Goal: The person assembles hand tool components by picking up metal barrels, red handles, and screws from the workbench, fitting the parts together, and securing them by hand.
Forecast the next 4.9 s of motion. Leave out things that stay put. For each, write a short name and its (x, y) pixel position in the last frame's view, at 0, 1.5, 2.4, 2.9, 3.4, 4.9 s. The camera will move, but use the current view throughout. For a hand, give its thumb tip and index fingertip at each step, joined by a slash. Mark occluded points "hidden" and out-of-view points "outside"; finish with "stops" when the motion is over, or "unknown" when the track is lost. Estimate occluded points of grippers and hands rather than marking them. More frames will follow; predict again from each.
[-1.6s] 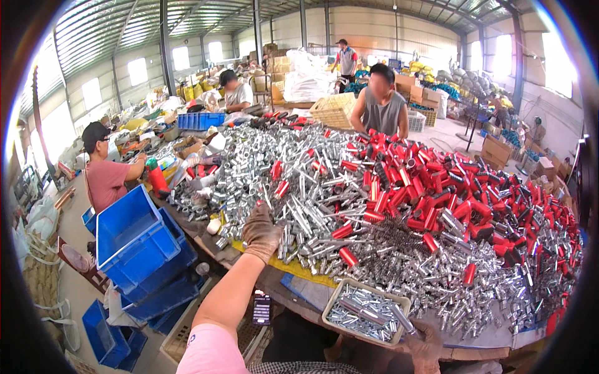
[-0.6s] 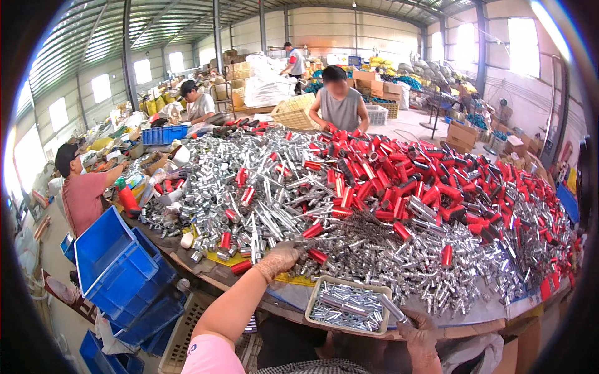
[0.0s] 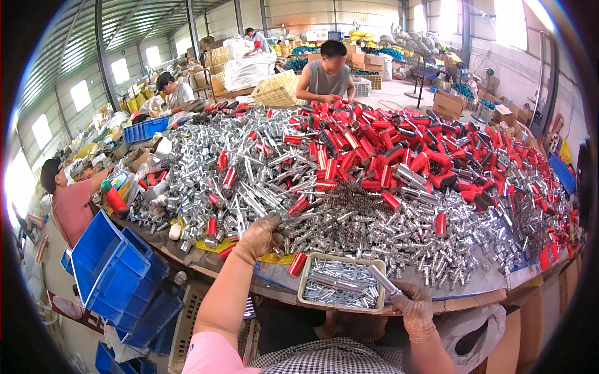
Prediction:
slim silver metal barrel: (384, 281) (374, 283) (379, 235) (384, 236) (379, 243) (385, 240)
left hand: (279, 217)/(289, 221) (269, 217)/(278, 224) (336, 251)/(336, 242) (352, 262)/(348, 249) (347, 263)/(342, 264) (335, 258)/(324, 247)
right hand: (393, 295)/(392, 284) (384, 297)/(380, 286) (370, 256)/(366, 252) (371, 257)/(373, 249) (364, 262)/(372, 250) (373, 265)/(371, 251)

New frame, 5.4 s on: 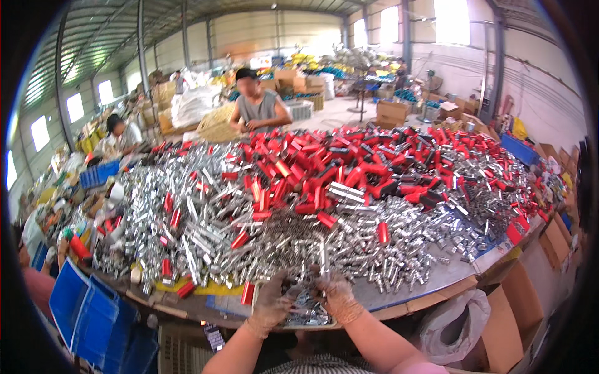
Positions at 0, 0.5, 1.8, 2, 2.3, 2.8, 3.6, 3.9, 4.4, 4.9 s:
slim silver metal barrel: (324, 260) (320, 264) (337, 318) (332, 327) (331, 338) (336, 328) (347, 293) (349, 290) (344, 318) (328, 351)
wide silver metal tube: (346, 195) (346, 195) (346, 195) (346, 195) (346, 195) (346, 195) (343, 190) (339, 211) (302, 311) (304, 348)
left hand: (301, 290)/(288, 269) (298, 299)/(285, 270) (289, 323)/(293, 305) (304, 334)/(310, 319) (324, 351)/(324, 333) (329, 338)/(327, 321) (333, 201)/(331, 195) (321, 206)/(319, 202) (275, 298)/(277, 297) (286, 341)/(290, 344)
right hand: (315, 281)/(311, 270) (306, 283)/(307, 271) (356, 322)/(347, 306) (358, 328)/(343, 316) (341, 345)/(330, 310) (336, 338)/(330, 311) (348, 302)/(349, 290) (356, 298)/(351, 288) (354, 327)/(353, 309) (329, 364)/(326, 334)

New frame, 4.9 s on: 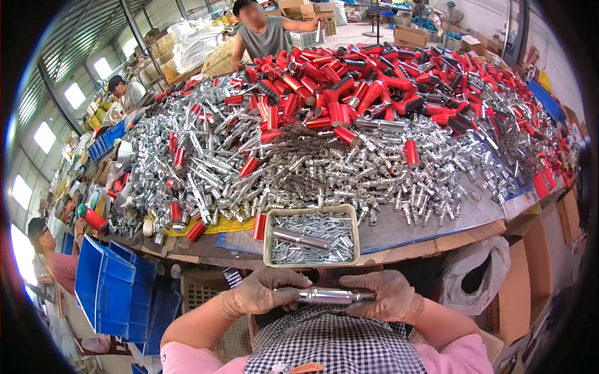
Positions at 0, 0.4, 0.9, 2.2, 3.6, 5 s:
slim silver metal barrel: (348, 296) (342, 299) (350, 302) (352, 279) (343, 290) (332, 306)
wide silver metal tube: (320, 295) (316, 300) (324, 302) (328, 273) (325, 285) (316, 305)
stepped silver metal tube: (301, 238) (301, 238) (301, 238) (315, 233) stops
left hand: (301, 285)/(306, 288) (302, 281)/(315, 293) (313, 283)/(325, 295) (297, 253)/(299, 240) (338, 291)/(338, 268) (322, 322)/(320, 295)
right hand: (349, 313)/(347, 276) (336, 319)/(333, 280) (343, 319)/(342, 280) (345, 290)/(347, 264) (336, 297)/(341, 273) (337, 313)/(320, 283)

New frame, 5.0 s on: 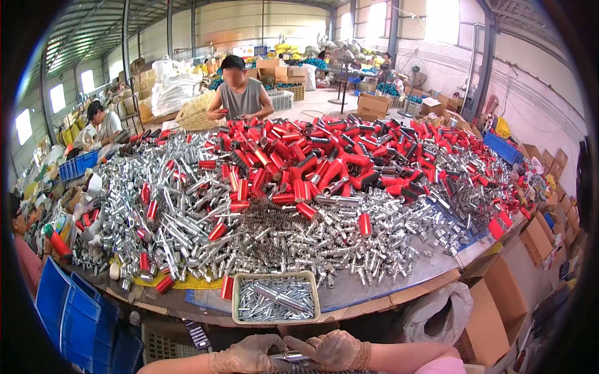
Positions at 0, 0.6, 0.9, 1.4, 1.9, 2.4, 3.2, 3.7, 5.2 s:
slim silver metal barrel: (299, 356) (316, 355) (309, 353) (315, 357) (321, 347) (349, 280) (343, 277) (342, 275) (343, 302)
wide silver metal tube: (285, 355) (294, 354) (294, 354) (299, 355) (293, 336) (342, 255) (333, 254) (333, 253) (333, 275)
left hand: (292, 370)/(288, 348) (293, 365)/(288, 348) (296, 364)/(292, 348) (293, 361)/(305, 342) (217, 304)/(213, 290) (203, 343)/(185, 337) (202, 325)/(181, 316) (217, 350)/(202, 341) (242, 289)/(227, 275)
right hand: (305, 362)/(287, 337) (314, 364)/(299, 341) (311, 357)/(300, 348) (323, 364)/(303, 352) (332, 356)/(313, 342) (346, 289)/(343, 276) (343, 286)/(343, 270) (342, 285)/(343, 271) (342, 313)/(338, 299)

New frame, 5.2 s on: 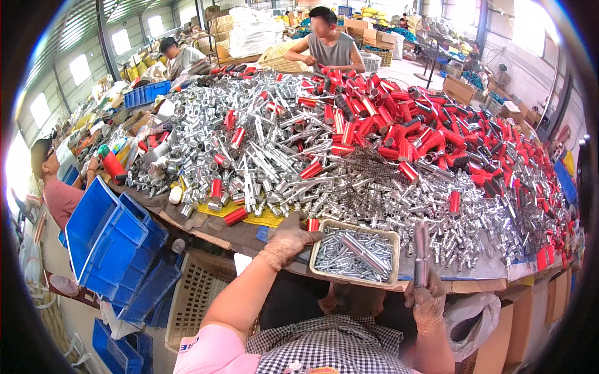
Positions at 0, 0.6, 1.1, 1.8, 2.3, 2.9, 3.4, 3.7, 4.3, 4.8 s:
slim silver metal barrel: (421, 273) (371, 308) (362, 308) (324, 311) (312, 322) hidden hidden hidden hidden hidden
wide silver metal tube: (421, 243) (353, 281) (343, 284) (323, 290) (321, 304) hidden hidden hidden hidden hidden
red cylindrical sleeve: (313, 225) (298, 242) (333, 252) (324, 259) (335, 276) (348, 285) (380, 284) (368, 268) (374, 273) (379, 278)
red and black pistol-grip handle: (487, 184) (487, 184) (487, 184) (487, 184) (487, 184) (487, 184) (487, 184) (487, 184) (474, 184) (471, 265)
left hand: (322, 235)/(306, 218) (283, 236)/(303, 223) (336, 267)/(344, 252) (319, 277)/(335, 273) (333, 289)/(336, 293) (349, 297)/(342, 283) (380, 295)/(375, 285) (365, 283)/(363, 274) (353, 276)/(349, 263) (367, 290)/(365, 275)
right hand: (419, 284)/(415, 270) (377, 321)/(364, 293) (367, 321)/(354, 297) (364, 269)/(366, 254) (396, 196)/(395, 193) (388, 280)/(377, 265) (404, 289)/(389, 271) (470, 202)/(476, 179) (480, 195)/(482, 184) (471, 278)/(461, 255)

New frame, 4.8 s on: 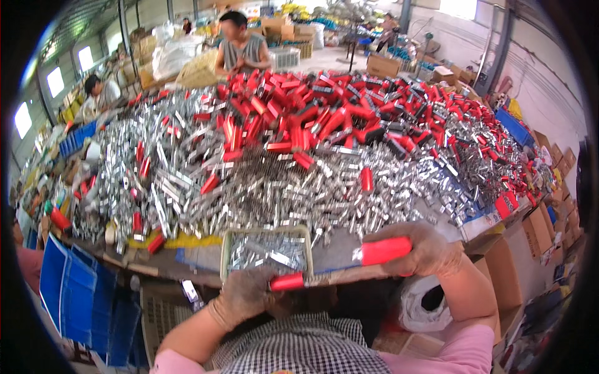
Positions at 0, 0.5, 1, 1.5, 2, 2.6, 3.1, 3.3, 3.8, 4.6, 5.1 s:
slim silver metal barrel: hidden hidden hidden hidden (205, 284) (219, 334) (224, 289) (227, 265) (241, 300) (270, 318) (282, 315)
red cylindrical sleeve: (287, 281) (279, 333) (255, 283) (271, 299) (277, 291) (276, 323) (249, 285) (253, 287) hidden hidden hidden
red and black pistol-grip handle: (388, 251) (325, 298) (296, 298) (309, 300) (318, 293) (316, 291) (298, 315) (294, 322) (222, 341) hidden hidden
left hand: (284, 294)/(279, 279) (273, 354)/(272, 348) (230, 273)/(226, 267) (253, 295)/(251, 291) (262, 299)/(253, 282) (269, 343)/(267, 335) (235, 262)/(228, 260) (224, 249)/(227, 232) (239, 317)/(250, 309) (288, 325)/(292, 307) (296, 323)/(303, 312)
right hand: (390, 266)/(375, 241) (325, 331)/(303, 327) (288, 291)/(270, 292) (312, 316)/(292, 309) (321, 306)/(299, 298) (306, 318)/(286, 300) (308, 323)/(271, 304) (299, 341)/(266, 296) (324, 253)/(334, 242) (282, 325)/(271, 309) (296, 326)/(276, 304)

